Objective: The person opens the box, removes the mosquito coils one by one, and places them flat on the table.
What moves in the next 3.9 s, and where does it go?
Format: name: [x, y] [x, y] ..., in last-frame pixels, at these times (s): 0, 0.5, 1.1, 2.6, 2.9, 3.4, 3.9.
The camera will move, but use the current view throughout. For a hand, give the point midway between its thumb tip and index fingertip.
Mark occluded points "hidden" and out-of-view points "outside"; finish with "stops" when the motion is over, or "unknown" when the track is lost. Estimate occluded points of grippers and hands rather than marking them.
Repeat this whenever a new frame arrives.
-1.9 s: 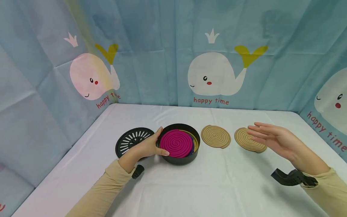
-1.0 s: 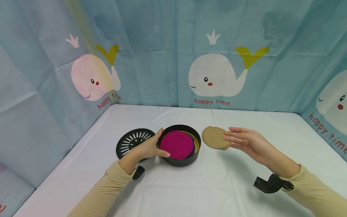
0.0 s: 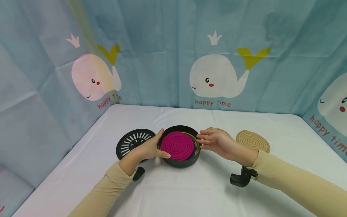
magenta mosquito coil: [177, 145] [177, 145] [177, 146] [176, 143] [176, 143] [179, 142] [197, 139]
right hand: [199, 134] [192, 134] [191, 134] [182, 137] [179, 138] [185, 137] [203, 134]

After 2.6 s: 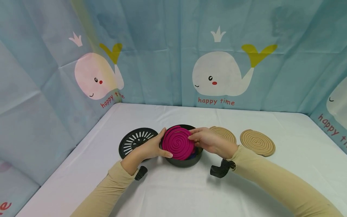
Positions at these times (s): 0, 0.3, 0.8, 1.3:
magenta mosquito coil: [178, 143] [178, 142] [181, 141] [199, 139]
right hand: [184, 136] [181, 137] [187, 137] [206, 134]

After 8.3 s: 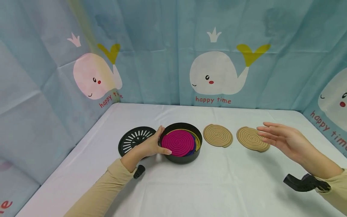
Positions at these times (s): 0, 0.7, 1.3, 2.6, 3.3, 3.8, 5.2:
magenta mosquito coil: [178, 143] [178, 143] [178, 143] [178, 143] [178, 143] [178, 142] [184, 137]
right hand: [266, 126] [235, 128] [210, 133] unknown

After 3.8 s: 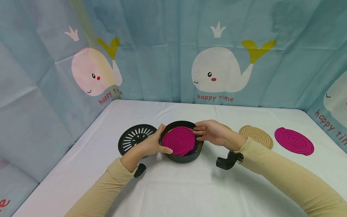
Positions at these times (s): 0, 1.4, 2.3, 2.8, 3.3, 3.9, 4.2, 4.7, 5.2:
magenta mosquito coil: [179, 141] [186, 136] [216, 136] [229, 148] [229, 160] [226, 166] stops
right hand: [193, 125] [192, 129] [222, 128] [233, 140] [232, 152] [229, 158] [232, 157] [234, 155] [239, 150]

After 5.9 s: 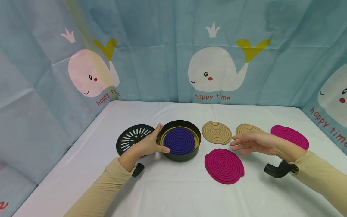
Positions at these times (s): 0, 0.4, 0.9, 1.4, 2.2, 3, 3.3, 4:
purple mosquito coil: [179, 140] [179, 140] [179, 140] [179, 140] [179, 142] [179, 140] [179, 139] [187, 134]
right hand: [233, 139] [218, 130] [196, 125] [188, 122] [184, 124] [184, 126] [180, 132] [192, 127]

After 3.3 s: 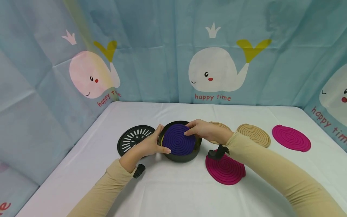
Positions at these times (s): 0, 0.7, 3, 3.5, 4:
purple mosquito coil: [179, 139] [188, 135] hidden hidden hidden
right hand: [180, 132] [193, 128] unknown

